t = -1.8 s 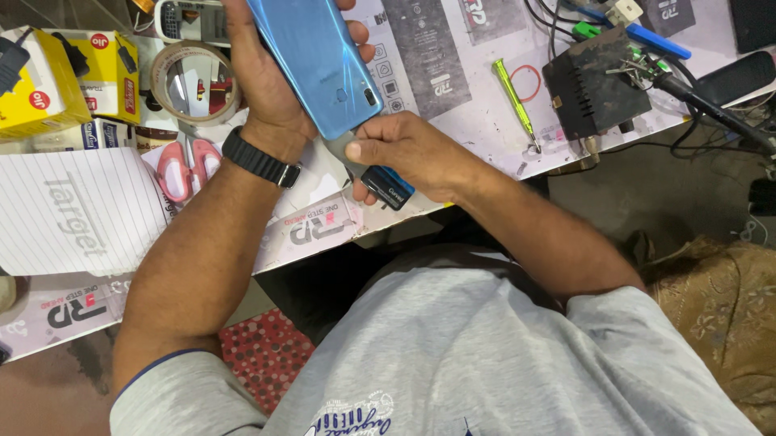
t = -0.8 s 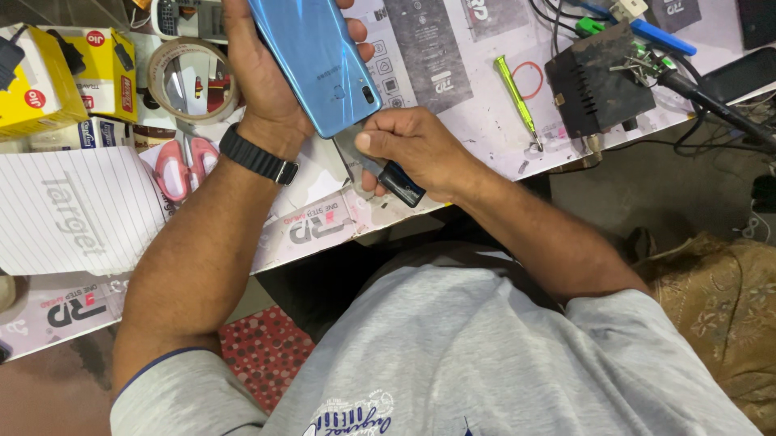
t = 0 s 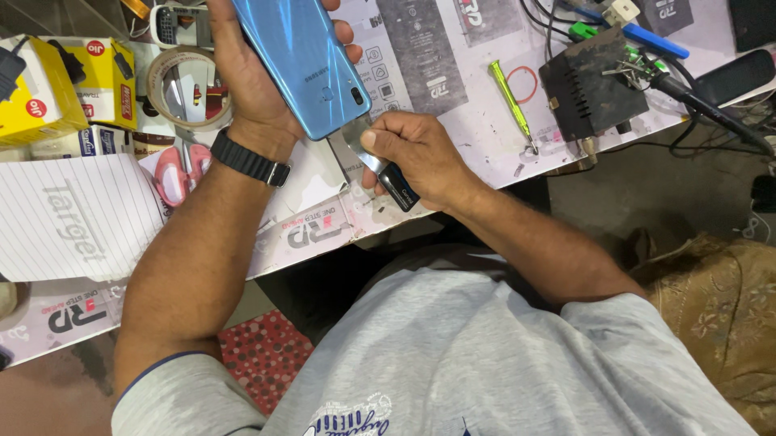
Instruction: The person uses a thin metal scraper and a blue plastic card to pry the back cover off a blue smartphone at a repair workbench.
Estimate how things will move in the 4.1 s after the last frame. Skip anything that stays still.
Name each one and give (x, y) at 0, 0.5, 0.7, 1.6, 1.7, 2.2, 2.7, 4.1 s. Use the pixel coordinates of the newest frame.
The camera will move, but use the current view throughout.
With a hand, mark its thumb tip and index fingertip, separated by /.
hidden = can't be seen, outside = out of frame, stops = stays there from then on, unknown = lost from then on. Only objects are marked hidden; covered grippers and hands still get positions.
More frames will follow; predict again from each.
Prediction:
blue smartphone: (299, 55) (297, 54) (295, 54) (307, 59) (307, 60) (308, 65) (314, 72) (283, 37)
blue phone back cover: (299, 55) (297, 54) (295, 54) (307, 59) (307, 60) (308, 65) (314, 72) (283, 37)
thin metal scraper with black and blue grip: (383, 170) (383, 167) (381, 168) (387, 175) (389, 174) (388, 178) (390, 184) (386, 158)
left hand: outside outside outside outside/(325, 4) outside/(327, 5) outside/(333, 14) outside/(346, 25) outside
right hand: (367, 133)/(368, 152) (369, 131)/(366, 148) (366, 131)/(363, 147) (366, 139)/(370, 158) (367, 139)/(371, 158) (368, 150)/(371, 167) (366, 163)/(372, 180) (383, 117)/(377, 135)

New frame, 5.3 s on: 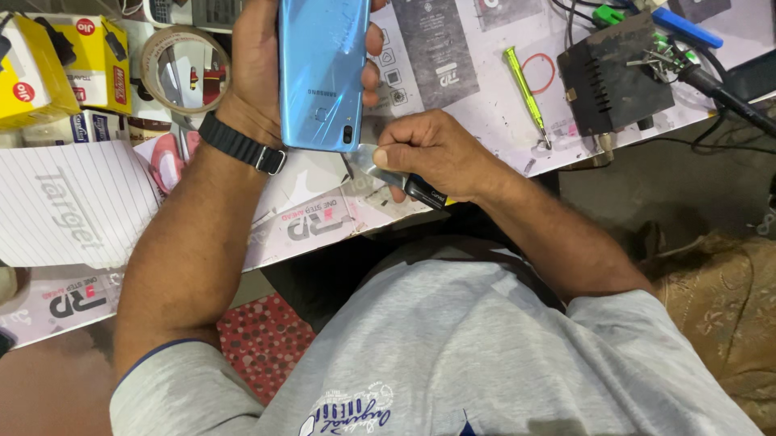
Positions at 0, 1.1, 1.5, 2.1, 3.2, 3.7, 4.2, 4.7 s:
blue smartphone: (323, 61) (291, 22) (292, 31) (319, 48) (334, 67) (318, 56) (310, 51) (307, 45)
blue phone back cover: (323, 61) (291, 22) (292, 31) (319, 48) (334, 67) (318, 56) (310, 51) (307, 45)
thin metal scraper with black and blue grip: (400, 179) (399, 162) (401, 162) (419, 151) (413, 154) (404, 166) (401, 152) (403, 149)
left hand: outside/(367, 14) outside outside outside/(365, 1) outside/(381, 23) outside/(352, 4) outside outside
right hand: (377, 154)/(383, 173) (386, 127)/(384, 141) (387, 125)/(386, 139) (406, 117)/(402, 131) (387, 128)/(396, 144) (379, 131)/(390, 150) (383, 115)/(384, 131) (389, 105)/(387, 123)

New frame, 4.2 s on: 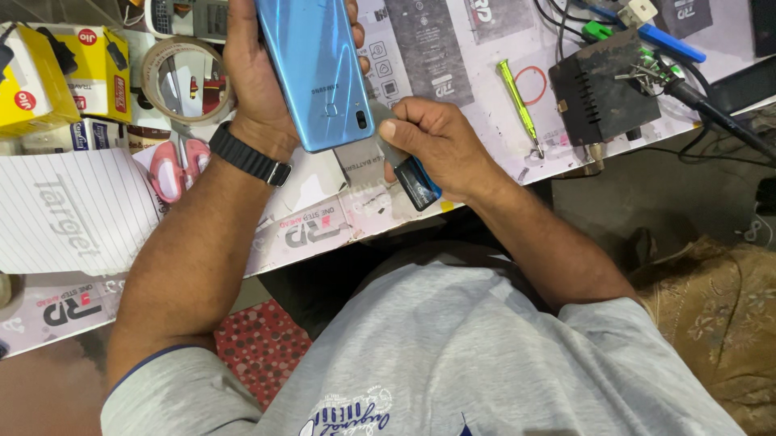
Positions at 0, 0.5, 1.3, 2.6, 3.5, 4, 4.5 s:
blue phone back cover: (314, 63) (311, 58) (311, 58) (306, 59) (314, 60) (352, 55) (368, 48)
thin metal scraper with black and blue grip: (401, 162) (403, 160) (388, 169) (463, 119) (463, 119) (463, 119) hidden
left hand: outside/(332, 7) outside outside outside outside/(319, 1) outside/(355, 1) outside
right hand: (384, 126)/(384, 142) (390, 117)/(387, 134) (375, 125)/(378, 143) (319, 155)/(344, 76) (317, 151)/(346, 63) (336, 125)/(366, 12) (375, 87)/(372, 64)

